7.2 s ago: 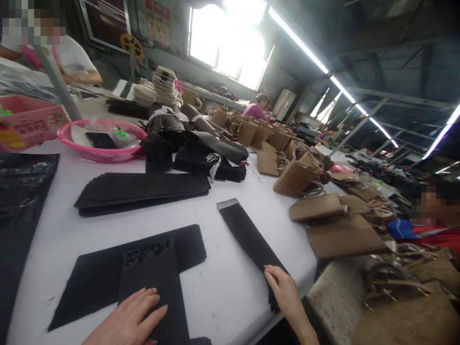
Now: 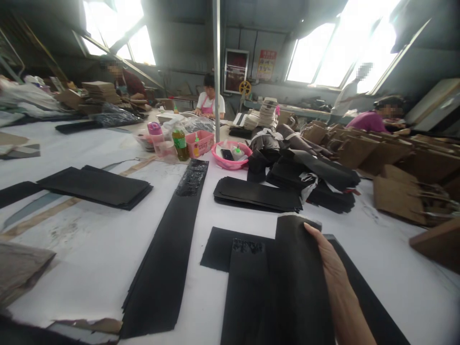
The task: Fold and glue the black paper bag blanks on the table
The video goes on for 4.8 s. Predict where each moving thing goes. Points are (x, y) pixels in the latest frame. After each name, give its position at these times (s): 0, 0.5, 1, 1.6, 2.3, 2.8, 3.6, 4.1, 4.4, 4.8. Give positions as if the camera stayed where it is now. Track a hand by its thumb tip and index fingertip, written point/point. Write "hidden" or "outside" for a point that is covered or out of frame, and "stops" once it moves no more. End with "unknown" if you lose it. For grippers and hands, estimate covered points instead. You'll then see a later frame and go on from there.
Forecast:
black strip with grey end band: (300, 286) (283, 311) (262, 320) (263, 332) outside (256, 331) (251, 279) (251, 277) (251, 275) (250, 273)
right hand: (301, 227)/(295, 224) (304, 224)/(300, 221) (282, 241)/(282, 235) (282, 247)/(280, 241) (285, 253)/(284, 247) (277, 266)/(274, 258) (265, 252)/(264, 244) (268, 260)/(269, 273) (268, 256)/(269, 270) (266, 255)/(268, 269)

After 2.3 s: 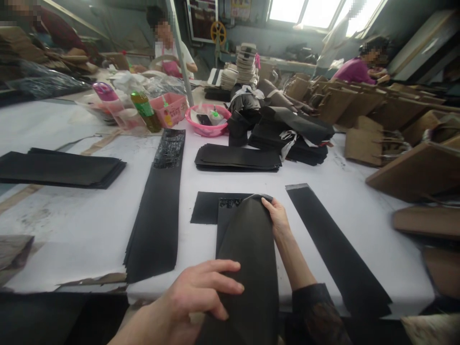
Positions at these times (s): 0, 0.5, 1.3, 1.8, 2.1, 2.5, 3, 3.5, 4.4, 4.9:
black strip with grey end band: (249, 273) (240, 255) (235, 224) stops
right hand: (263, 199)/(263, 196) (256, 209)/(254, 205) (246, 201)/(246, 196) (250, 208)/(252, 218) stops

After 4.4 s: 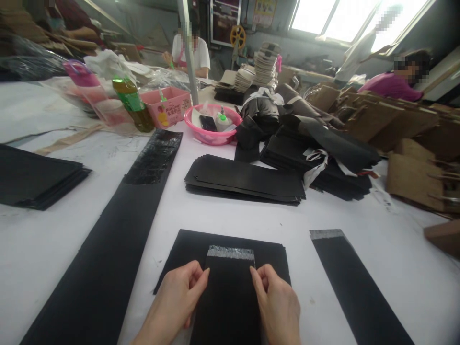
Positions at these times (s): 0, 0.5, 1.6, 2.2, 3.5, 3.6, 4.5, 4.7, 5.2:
black strip with grey end band: (229, 302) (227, 303) (228, 306) (228, 309) (224, 327) (224, 327) (223, 331) stops
left hand: (212, 268)/(200, 291) (210, 267)/(199, 289) (210, 270)/(200, 290) (207, 272)/(200, 287) (219, 270)/(225, 271) (220, 269)/(224, 270) (213, 264)/(224, 261) (217, 264)/(222, 264) (218, 265)/(229, 256)
right hand: (254, 268)/(258, 288) (253, 269)/(258, 287) (254, 268)/(258, 288) (254, 268)/(260, 285) (246, 261)/(242, 256) (243, 258)/(238, 251) (242, 259)/(234, 253) (239, 260)/(234, 261) (239, 261)/(234, 261)

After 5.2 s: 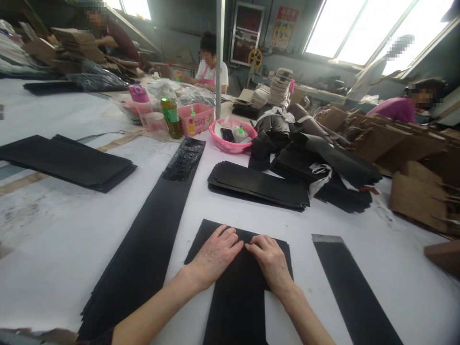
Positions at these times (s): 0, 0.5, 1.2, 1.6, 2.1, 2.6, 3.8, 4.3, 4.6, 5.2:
black strip with glue-coated end: (244, 243) (245, 245) (249, 245) (250, 247) (254, 247) (256, 249) (235, 244) stops
left hand: (235, 248)/(244, 243) (237, 251)/(243, 247) (237, 252)/(249, 244) (243, 253)/(248, 250) (246, 253)/(254, 248) (245, 254)/(256, 247) (228, 243)/(230, 244) (225, 242)/(228, 245) (225, 244)/(229, 245) (225, 246)/(234, 242)
right hand: (251, 248)/(247, 248) (253, 249)/(246, 247) (259, 252)/(252, 249) (261, 253)/(253, 248) (265, 254)/(256, 249) (269, 255)/(260, 250) (248, 251)/(239, 241) stops

